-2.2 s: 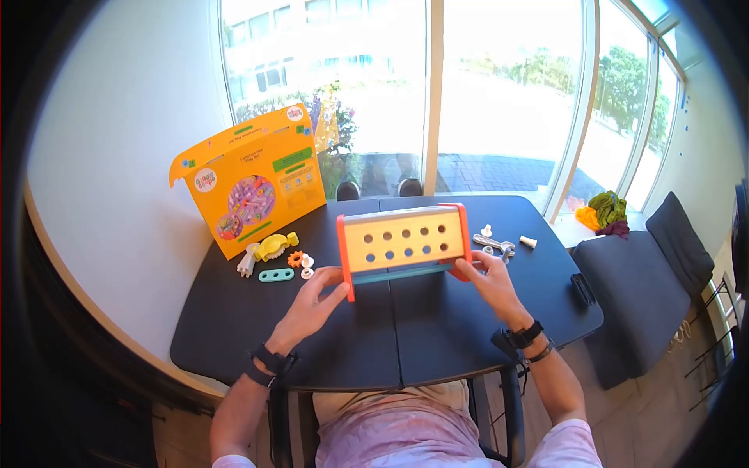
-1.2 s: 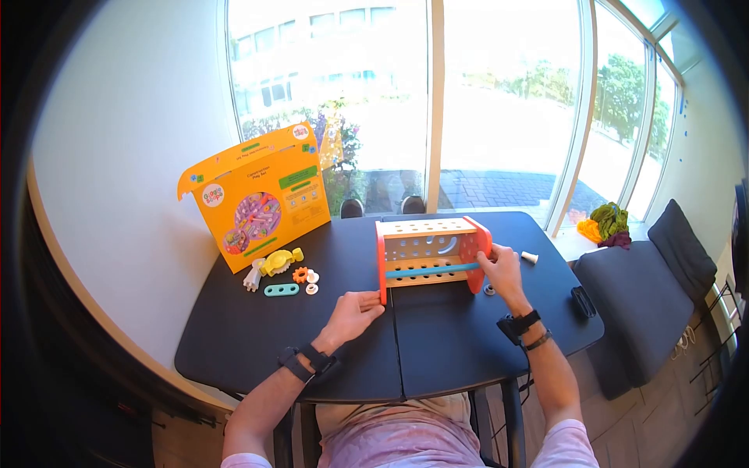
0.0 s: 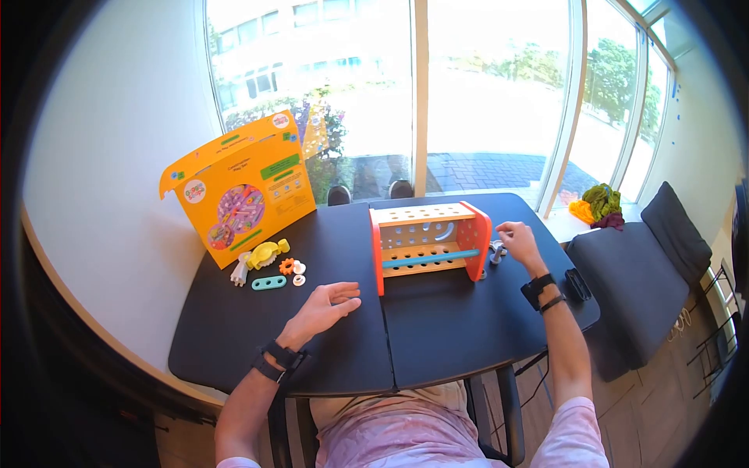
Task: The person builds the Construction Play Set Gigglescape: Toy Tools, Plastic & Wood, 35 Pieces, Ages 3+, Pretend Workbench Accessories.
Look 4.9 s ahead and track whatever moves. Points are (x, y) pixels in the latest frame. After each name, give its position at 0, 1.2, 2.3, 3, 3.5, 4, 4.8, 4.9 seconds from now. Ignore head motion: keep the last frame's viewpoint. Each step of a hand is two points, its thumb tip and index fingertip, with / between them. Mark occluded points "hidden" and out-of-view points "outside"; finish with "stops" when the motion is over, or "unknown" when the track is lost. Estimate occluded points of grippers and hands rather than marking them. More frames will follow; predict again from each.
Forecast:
cream toy wrench: (499, 246) (510, 297) (388, 294) (363, 295) (369, 304) (388, 290) (403, 272) (400, 269)
white toy nut: (298, 280) (299, 279) (337, 287) (358, 293) (366, 279) (390, 261) (403, 247) (399, 246)
white toy bolt: (298, 267) (298, 267) (298, 267) (298, 267) (298, 267) (303, 265) (309, 263) (315, 256)
left hand: (359, 301)/(357, 286) (303, 281)/(293, 280) (338, 293)/(342, 284) (348, 290)/(360, 287) (353, 281)/(365, 277) (322, 268)/(324, 262) (314, 267)/(314, 256) (321, 263)/(321, 247)
right hand: (500, 230)/(498, 229) (518, 296)/(514, 292) (421, 303)/(417, 288) (402, 303)/(392, 287) (389, 316)/(381, 308) (410, 294)/(394, 294) (422, 275)/(408, 275) (419, 270)/(406, 269)

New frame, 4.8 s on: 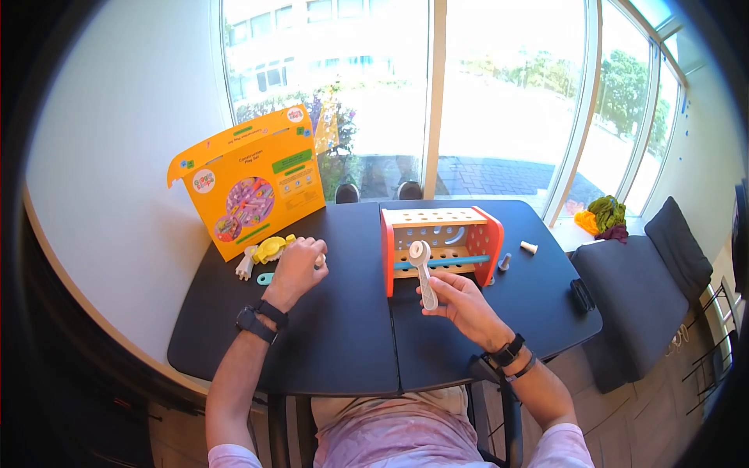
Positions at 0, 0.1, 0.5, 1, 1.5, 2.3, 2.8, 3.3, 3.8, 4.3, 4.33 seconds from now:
cream toy wrench: (425, 276) (423, 272) (405, 259) (402, 250) (401, 250) (398, 254) stops
white toy bolt: (320, 261) (326, 254) (351, 244) (364, 248) (377, 251) stops
left hand: (323, 265)/(324, 253) (331, 262)/(332, 245) (357, 247)/(357, 238) (364, 244)/(366, 241) (370, 247)/(372, 249) (376, 248)/(379, 246) (372, 242)/(370, 233) (372, 233)/(372, 238) (375, 250)/(375, 253) (374, 246)/(376, 242) (375, 248)/(376, 246)
right hand: (434, 279)/(419, 278) (432, 273)/(418, 272) (404, 250)/(398, 259) (399, 240)/(405, 255) (399, 243)/(408, 254) (394, 246)/(403, 257) stops

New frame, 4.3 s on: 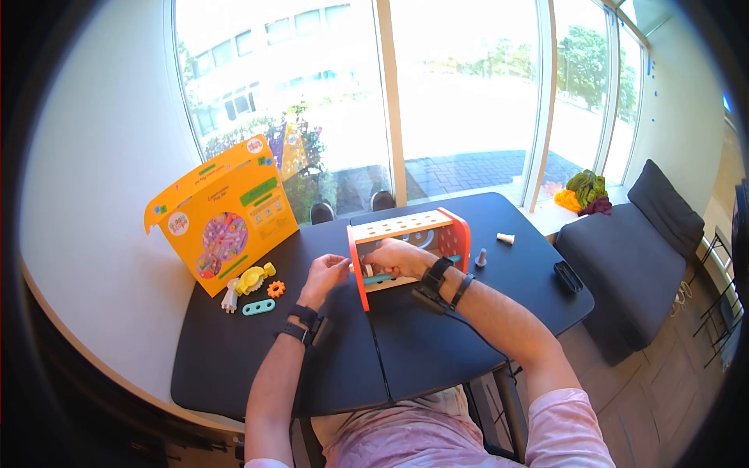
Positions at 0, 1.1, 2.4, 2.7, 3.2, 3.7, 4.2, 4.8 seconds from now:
wooden toy toolbox with red ends: (408, 250) (404, 252) (367, 263) stops
cream toy wrench: (367, 268) (371, 266) (438, 242) (437, 239) (377, 296) (371, 319) (347, 310) (351, 306)
gray toy nut: hidden hidden hidden hidden (461, 280) (461, 280) (461, 280) (446, 262)
left hand: (348, 265)/(349, 262) (347, 268)/(349, 272) (304, 286)/(318, 283) (299, 286)/(308, 282) (350, 313)/(365, 299) (359, 338)/(375, 325) (344, 328)/(361, 316) (350, 323)/(359, 303)
right hand: (362, 261)/(371, 271) (371, 265)/(374, 271) (441, 241)/(430, 246) (439, 239)/(428, 241) (384, 298)/(371, 295) (379, 320)/(376, 318) (466, 275)/(458, 270) (447, 269)/(450, 261)

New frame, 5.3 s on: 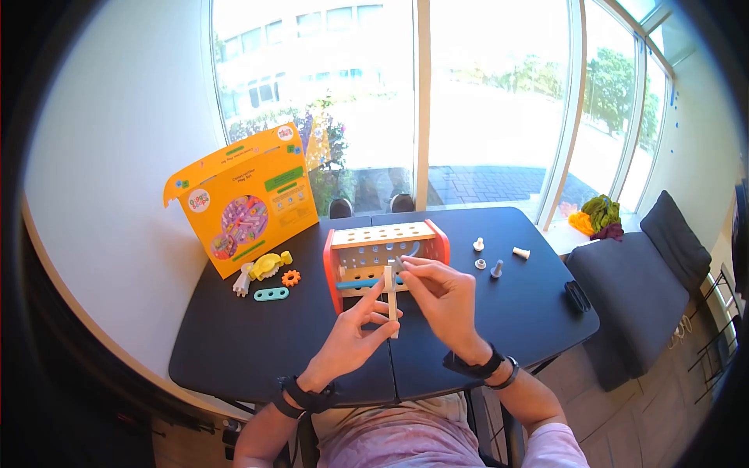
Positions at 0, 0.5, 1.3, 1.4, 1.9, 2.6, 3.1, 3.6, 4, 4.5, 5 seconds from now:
cream toy wrench: (391, 301) (389, 293) (395, 301) (393, 299) (404, 275) (407, 264) (407, 254) stops
gray toy bolt: (497, 269) (497, 269) hidden hidden hidden (472, 195) (398, 215) (395, 221) stops
left hand: (396, 326)/(385, 277) (385, 321)/(386, 279) (393, 315)/(401, 292) (391, 312)/(400, 291) (399, 279)/(412, 272) (400, 259)/(411, 257) (402, 251)/(412, 247) (398, 250)/(407, 246) stops
right hand: (406, 276)/(403, 264) (405, 291)/(396, 276) (461, 270)/(454, 261) (482, 259)/(476, 252) (504, 277)/(497, 276) (473, 203)/(468, 191) (398, 208)/(395, 207) (394, 215)/(393, 212) (398, 214)/(391, 211) (389, 218)/(399, 215) (387, 215)/(406, 217)

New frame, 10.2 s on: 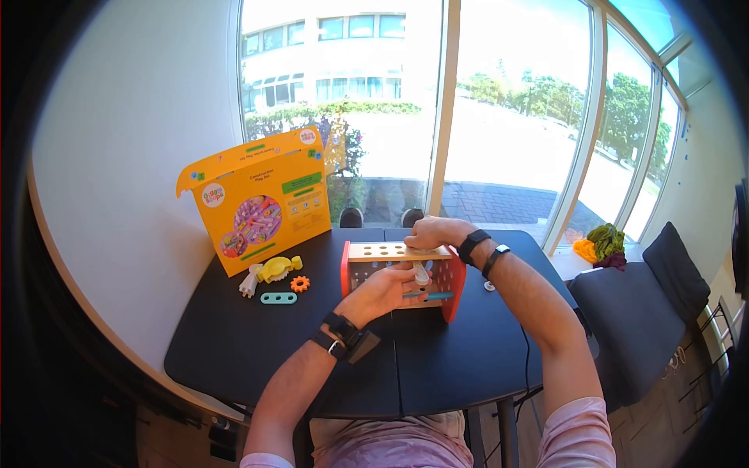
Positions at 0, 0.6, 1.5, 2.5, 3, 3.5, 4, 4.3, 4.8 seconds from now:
wooden toy toolbox with red ends: (403, 277) (403, 277) (403, 277) (403, 277) (403, 277) (403, 277) (403, 277) (403, 277) (398, 261)
cream toy wrench: (420, 274) (420, 274) (425, 304) (440, 325) (495, 276) (520, 264) (520, 308) (526, 303) (526, 303)
left hand: (413, 269)/(424, 265) (414, 270)/(424, 265) (421, 309)/(432, 301) (429, 342)/(442, 338) (406, 352)/(415, 344) (378, 332)/(385, 328) (334, 279)/(339, 269) (336, 248)/(337, 250) (342, 272)/(347, 254)
right hand: (402, 242)/(420, 241) (405, 241)/(418, 243) (403, 240)/(423, 245) (442, 338)/(433, 323) (494, 282)/(486, 268) (517, 265)/(518, 261) (516, 301)/(524, 299) (484, 255)/(481, 272) (457, 266)/(447, 264)

